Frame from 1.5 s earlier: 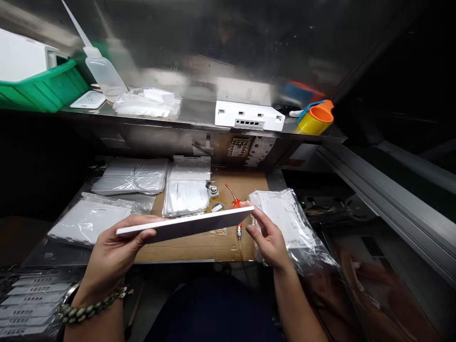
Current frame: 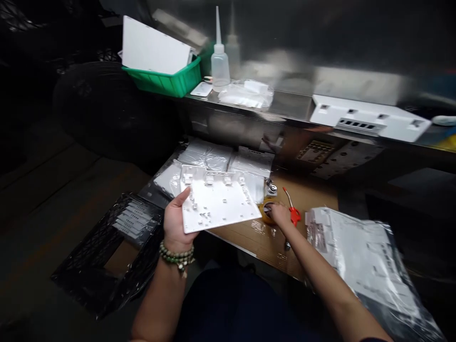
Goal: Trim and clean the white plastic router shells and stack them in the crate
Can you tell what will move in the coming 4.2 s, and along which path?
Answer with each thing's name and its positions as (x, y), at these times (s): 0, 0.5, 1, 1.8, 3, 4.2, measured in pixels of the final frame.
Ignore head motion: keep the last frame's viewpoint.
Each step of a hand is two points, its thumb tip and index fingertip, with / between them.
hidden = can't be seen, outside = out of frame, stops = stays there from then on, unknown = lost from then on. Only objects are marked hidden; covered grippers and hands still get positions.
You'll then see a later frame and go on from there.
white plastic router shell: (219, 200) (211, 191) (207, 179) (218, 181) (213, 199) (223, 204)
small white cleaning pad: (269, 208) (281, 199) (272, 188) (207, 208) (282, 163) (237, 189)
left hand: (190, 190)/(202, 182) (188, 179)/(200, 171) (176, 168)/(189, 160) (191, 169)/(205, 162) (171, 186)/(185, 169) (226, 201)/(226, 183)
right hand: (267, 208)/(265, 209) (280, 198)/(281, 195) (271, 186)/(273, 187) (214, 211)/(211, 206) (288, 166)/(285, 160) (243, 191)/(240, 183)

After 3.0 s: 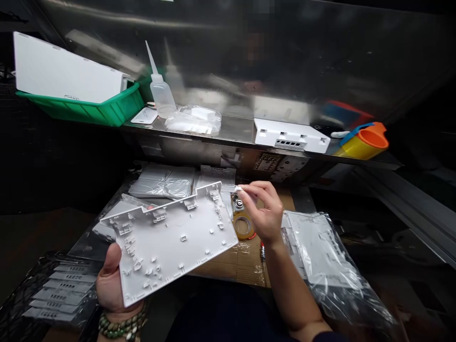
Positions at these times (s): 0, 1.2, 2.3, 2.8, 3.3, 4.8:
white plastic router shell: (175, 242) (185, 251) (120, 250) hidden hidden hidden
small white cleaning pad: (239, 190) (200, 226) (243, 226) stops
red air blow gun: (262, 249) (262, 249) (263, 226) (212, 265) (188, 299) (260, 222)
left hand: (113, 245)/(132, 217) (188, 247)/(185, 223) (93, 276)/(98, 256) unknown
right hand: (244, 193)/(240, 189) (204, 231)/(199, 225) (261, 231)/(267, 226) (213, 271)/(209, 277) (184, 314)/(198, 300) (250, 223)/(251, 219)

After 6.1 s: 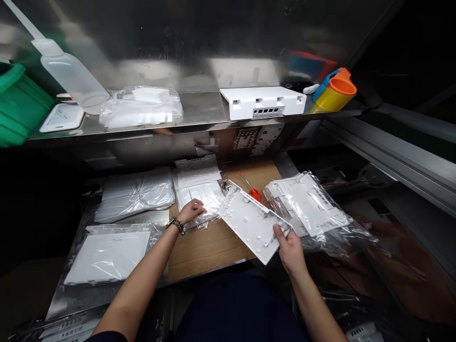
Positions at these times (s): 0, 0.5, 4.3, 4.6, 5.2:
white plastic router shell: (253, 221) (224, 224) hidden hidden hidden
white plastic router shell: hidden hidden outside (321, 229) (257, 308)
right hand: (274, 225)/(270, 218) (232, 234)/(234, 220) outside (388, 234)/(370, 219) (299, 250)/(296, 245)

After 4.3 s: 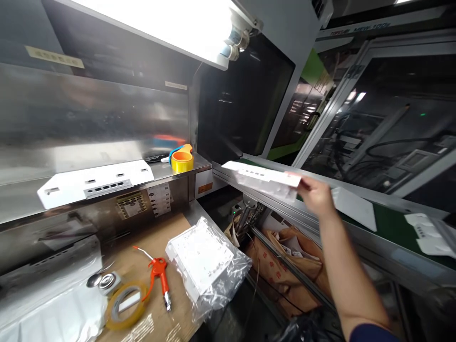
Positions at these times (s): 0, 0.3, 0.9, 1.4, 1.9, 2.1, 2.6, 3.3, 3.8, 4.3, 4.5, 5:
white plastic router shell: (261, 180) (97, 328) hidden hidden outside outside outside outside outside hidden hidden hidden
small white cleaning pad: (129, 302) (129, 302) (129, 302) (129, 302) (129, 302) (129, 302) (129, 302) (129, 302) (129, 302) (124, 306) (124, 273) (117, 278)
right hand: (289, 183)/(284, 176) (178, 286)/(169, 275) outside outside (124, 334)/(109, 318) outside outside (109, 330)/(101, 317) outside/(86, 341) (116, 307)/(118, 301) (113, 282)/(119, 273) (102, 290)/(109, 276)

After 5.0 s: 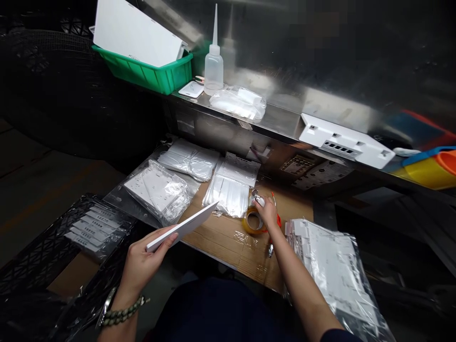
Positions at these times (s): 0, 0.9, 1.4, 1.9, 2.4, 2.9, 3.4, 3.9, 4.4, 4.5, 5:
white plastic router shell: (184, 226) (199, 222) (214, 221) (220, 226) (221, 228) (224, 229) (223, 227) (222, 230) (222, 230) (223, 231) (217, 239)
small white cleaning pad: (259, 200) (259, 199) (224, 233) (229, 244) (237, 238) (228, 249) (235, 240) (241, 232) (265, 227) (247, 236) (292, 204)
left hand: (176, 236)/(177, 228) (189, 237)/(192, 228) (204, 244)/(215, 236) (207, 251)/(223, 245) (209, 252)/(224, 246) (210, 250)/(226, 245) (209, 251)/(224, 245) (210, 251)/(224, 244) (206, 249)/(217, 242) (208, 251)/(220, 243) (199, 259)/(210, 255)
right hand: (255, 201)/(259, 196) (260, 199)/(259, 199) (230, 235)/(226, 232) (235, 243)/(230, 242) (236, 246)/(229, 246) (236, 246)/(230, 249) (237, 243)/(232, 245) (244, 235)/(238, 236) (265, 233)/(265, 220) (252, 239)/(249, 230) (291, 210)/(290, 206)

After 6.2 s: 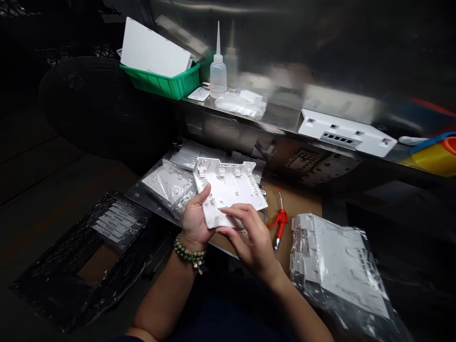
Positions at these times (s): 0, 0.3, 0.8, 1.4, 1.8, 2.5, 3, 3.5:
white plastic router shell: (229, 192) (223, 193) (225, 194) (212, 203) (209, 221) (224, 237) (228, 233) (226, 228)
small white cleaning pad: (233, 218) (217, 227) (268, 207) (271, 208) (290, 189) (281, 198) (242, 212) (241, 212)
left hand: (211, 184)/(229, 180) (209, 186)/(216, 179) (194, 189)/(208, 181) (177, 204)/(191, 188) (168, 215)/(178, 194) (198, 232)/(197, 208) (230, 235)/(222, 210) (230, 232)/(225, 209)
right hand: (224, 227)/(222, 216) (219, 230)/(215, 227) (269, 211)/(268, 208) (275, 213)/(270, 210) (296, 194)/(293, 189) (282, 199)/(278, 196) (245, 219)/(242, 213) (240, 219)/(238, 215)

